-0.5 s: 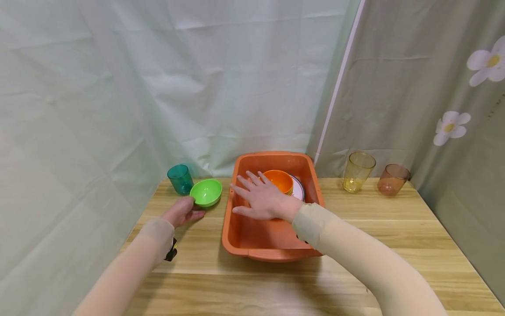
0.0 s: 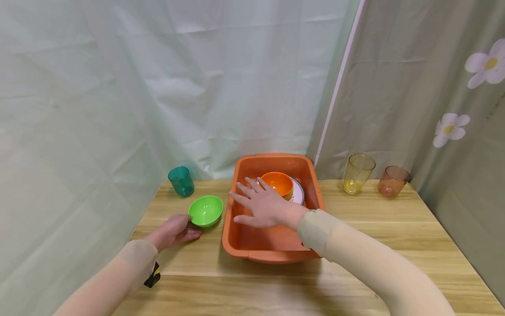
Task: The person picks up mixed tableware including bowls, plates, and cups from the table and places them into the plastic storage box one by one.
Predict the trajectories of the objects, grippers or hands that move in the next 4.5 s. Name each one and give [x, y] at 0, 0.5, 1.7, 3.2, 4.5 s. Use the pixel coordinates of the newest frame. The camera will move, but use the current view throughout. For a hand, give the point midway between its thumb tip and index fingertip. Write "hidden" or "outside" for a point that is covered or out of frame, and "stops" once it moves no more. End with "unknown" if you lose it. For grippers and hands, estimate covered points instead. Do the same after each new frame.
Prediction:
green plastic bowl: [206, 212] [205, 217] [195, 217] [221, 190] [282, 197]
left hand: [183, 222] [184, 219] [176, 212] [204, 180] [263, 183]

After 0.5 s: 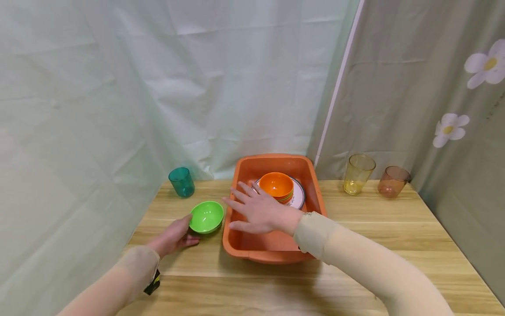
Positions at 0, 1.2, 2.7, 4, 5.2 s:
green plastic bowl: [206, 218] [196, 217] [222, 190] [282, 197] [279, 198]
left hand: [184, 220] [177, 212] [204, 181] [264, 184] [262, 184]

